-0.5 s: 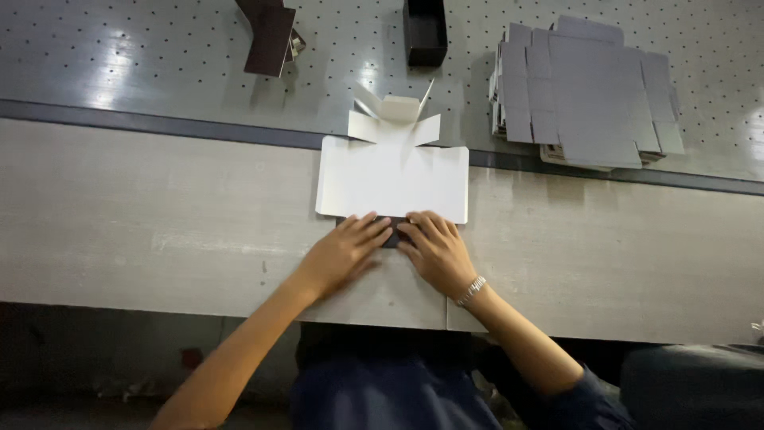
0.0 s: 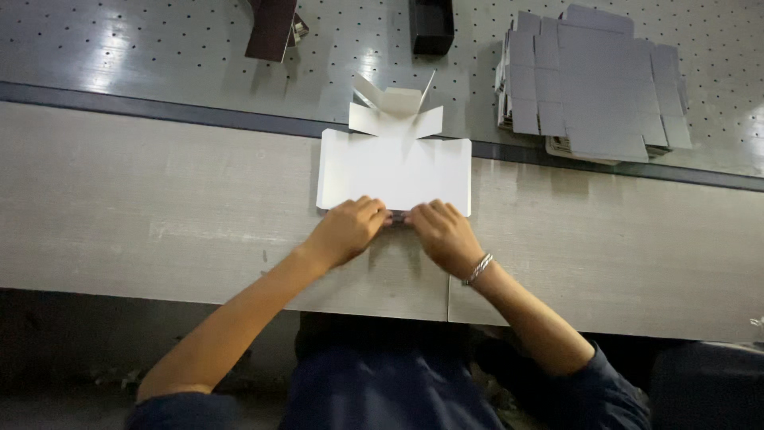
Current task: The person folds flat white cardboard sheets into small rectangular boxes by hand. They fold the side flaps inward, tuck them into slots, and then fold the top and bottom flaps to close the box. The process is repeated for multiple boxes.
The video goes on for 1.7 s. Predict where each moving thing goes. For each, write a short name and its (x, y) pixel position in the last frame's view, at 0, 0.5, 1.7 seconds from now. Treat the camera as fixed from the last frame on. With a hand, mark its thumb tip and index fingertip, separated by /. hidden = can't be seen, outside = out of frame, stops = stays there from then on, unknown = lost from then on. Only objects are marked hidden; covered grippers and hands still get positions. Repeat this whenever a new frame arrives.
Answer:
white cardboard box blank with dark flaps: (395, 170) (393, 167) (396, 191)
left hand: (386, 224)/(381, 218) (402, 216)/(397, 173) (337, 217)/(326, 215)
right hand: (411, 220)/(413, 218) (401, 197)/(399, 163) (348, 219)/(355, 213)

